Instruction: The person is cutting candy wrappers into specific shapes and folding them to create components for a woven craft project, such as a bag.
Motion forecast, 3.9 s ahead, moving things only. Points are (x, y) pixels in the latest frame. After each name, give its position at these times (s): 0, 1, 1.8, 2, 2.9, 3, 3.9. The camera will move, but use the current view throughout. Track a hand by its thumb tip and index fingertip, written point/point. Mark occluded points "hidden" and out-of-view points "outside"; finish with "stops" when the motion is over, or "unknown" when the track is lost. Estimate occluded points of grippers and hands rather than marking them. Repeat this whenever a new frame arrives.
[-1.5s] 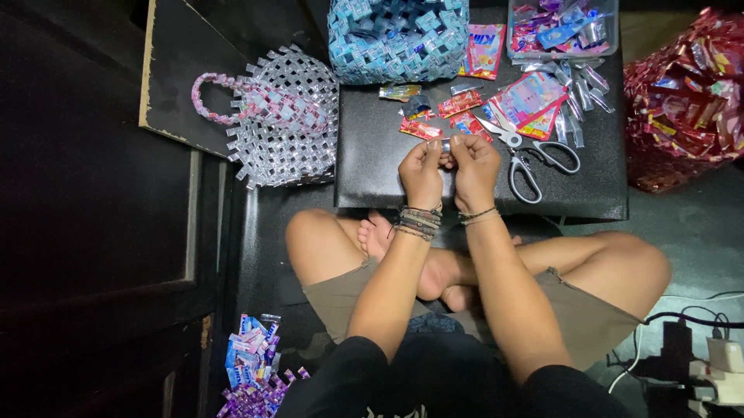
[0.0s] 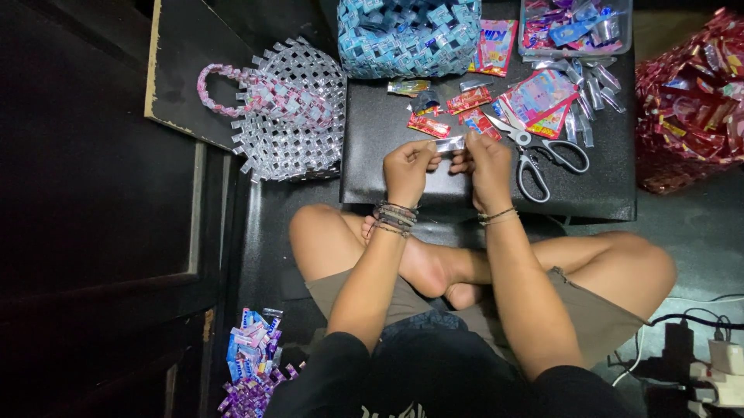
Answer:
silver foil wrapper piece with red and yellow print: (450, 144) (453, 144) (448, 144) (448, 144) (451, 141) (447, 140) (460, 156)
left hand: (431, 148)/(432, 144) (451, 147)/(448, 145) (433, 140)/(437, 143) (433, 140)/(435, 143) (439, 144)/(440, 139) (440, 145)/(441, 141) (449, 155)/(449, 150)
right hand: (471, 131)/(461, 145) (460, 138)/(457, 150) (464, 137)/(453, 146) (465, 137)/(453, 145) (474, 139)/(460, 142) (463, 150)/(468, 131) (471, 152)/(470, 150)

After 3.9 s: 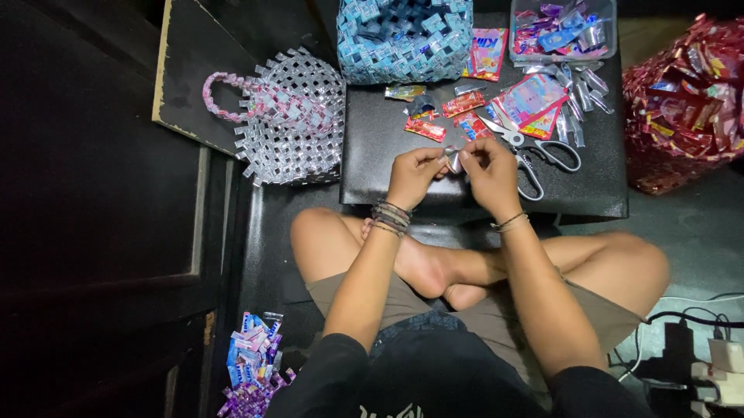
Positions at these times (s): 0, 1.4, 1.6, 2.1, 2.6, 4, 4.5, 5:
silver foil wrapper piece with red and yellow print: (453, 160) (436, 173) (446, 177) (465, 187) (471, 193) (479, 197) stops
left hand: (443, 160)/(443, 155) (415, 168)/(427, 158) (424, 176)/(430, 161) (448, 182)/(449, 175) (456, 192)/(465, 182) (458, 187)/(463, 183) (464, 177)/(469, 187) (458, 182)/(458, 190)
right hand: (464, 157)/(463, 155) (448, 195)/(454, 180) (439, 198)/(463, 180) (473, 186)/(489, 180) (482, 190)/(487, 183) (482, 190)/(505, 186) (496, 182)/(509, 191) (496, 186)/(506, 188)

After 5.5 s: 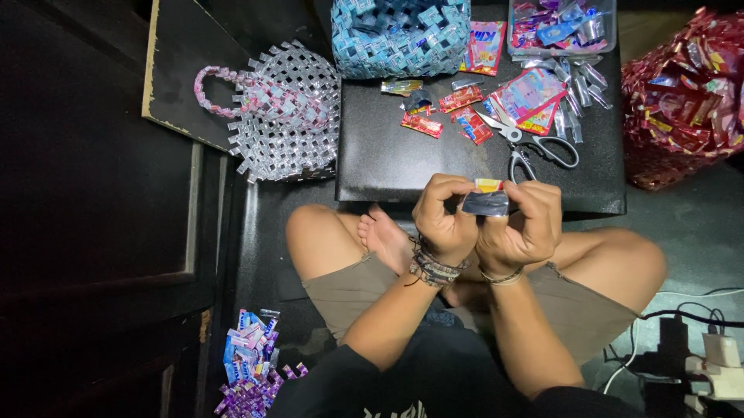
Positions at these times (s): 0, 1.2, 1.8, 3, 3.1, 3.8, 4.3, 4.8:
silver foil wrapper piece with red and yellow print: (486, 199) (471, 238) (476, 214) (474, 164) stops
left hand: (471, 182)/(473, 189) (460, 250)/(448, 232) (455, 214)/(454, 211) (471, 172)/(465, 148) (474, 168)/(468, 156) (470, 163)/(464, 154) stops
right hand: (499, 186)/(505, 184) (494, 263)/(502, 247) (500, 212)/(501, 217) (495, 161)/(508, 147) (489, 158)/(502, 143) (473, 161)/(473, 161) (483, 160)/(480, 158) (478, 158)/(478, 155)

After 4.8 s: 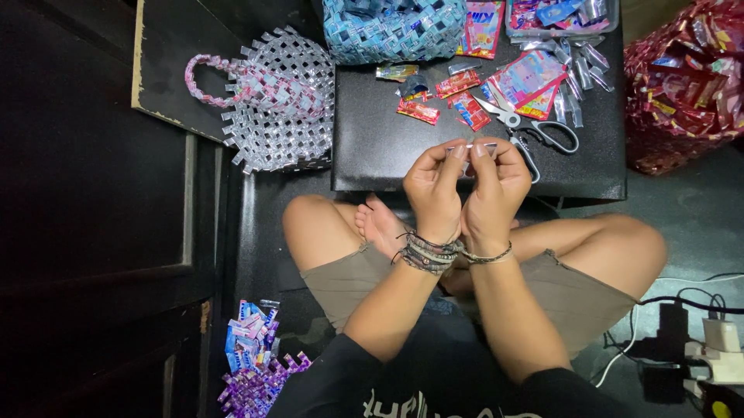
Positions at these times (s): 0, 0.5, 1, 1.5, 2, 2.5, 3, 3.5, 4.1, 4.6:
silver foil wrapper piece with red and yellow print: (470, 154) (461, 159) (465, 161) (470, 160) (467, 158) (458, 158) (460, 159) (464, 163) (460, 162) (452, 163)
left hand: (466, 151)/(464, 145) (464, 151)/(465, 145) (462, 151)/(464, 146) (460, 152)/(464, 147) (458, 153)/(463, 150) (453, 152)/(461, 150) (448, 153)/(458, 151) (445, 157)/(457, 157) (438, 159)/(442, 136) (437, 157)/(443, 157)
right hand: (473, 146)/(473, 143) (474, 146)/(471, 152) (485, 148)/(478, 157) (489, 149)/(481, 154) (457, 152)/(460, 160) (468, 147)/(464, 161) (482, 149)/(470, 164) (479, 155)/(468, 146) (484, 155)/(473, 152) (488, 152)/(477, 152)

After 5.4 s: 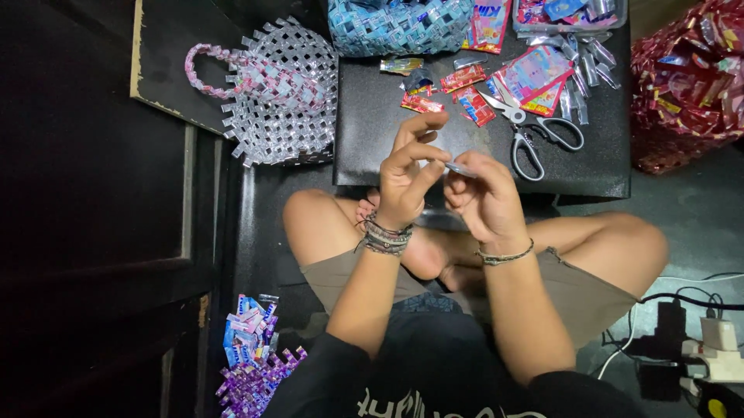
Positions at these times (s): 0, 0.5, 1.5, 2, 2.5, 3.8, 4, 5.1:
silver foil wrapper piece with red and yellow print: (460, 170) (462, 157) (452, 135) (454, 130) (453, 130) (450, 139) stops
left hand: (445, 162)/(450, 158) (456, 154)/(456, 146) (437, 134)/(442, 124) (443, 133)/(446, 119) (448, 135)/(450, 129) (435, 135)/(443, 131) (445, 124)/(450, 130) (437, 139)/(443, 140)
right hand: (477, 160)/(460, 169) (477, 153)/(480, 153) (468, 135)/(464, 127) (471, 132)/(468, 123) (457, 132)/(453, 121) (471, 135)/(466, 130) (470, 135)/(463, 131) (460, 129)/(462, 138)

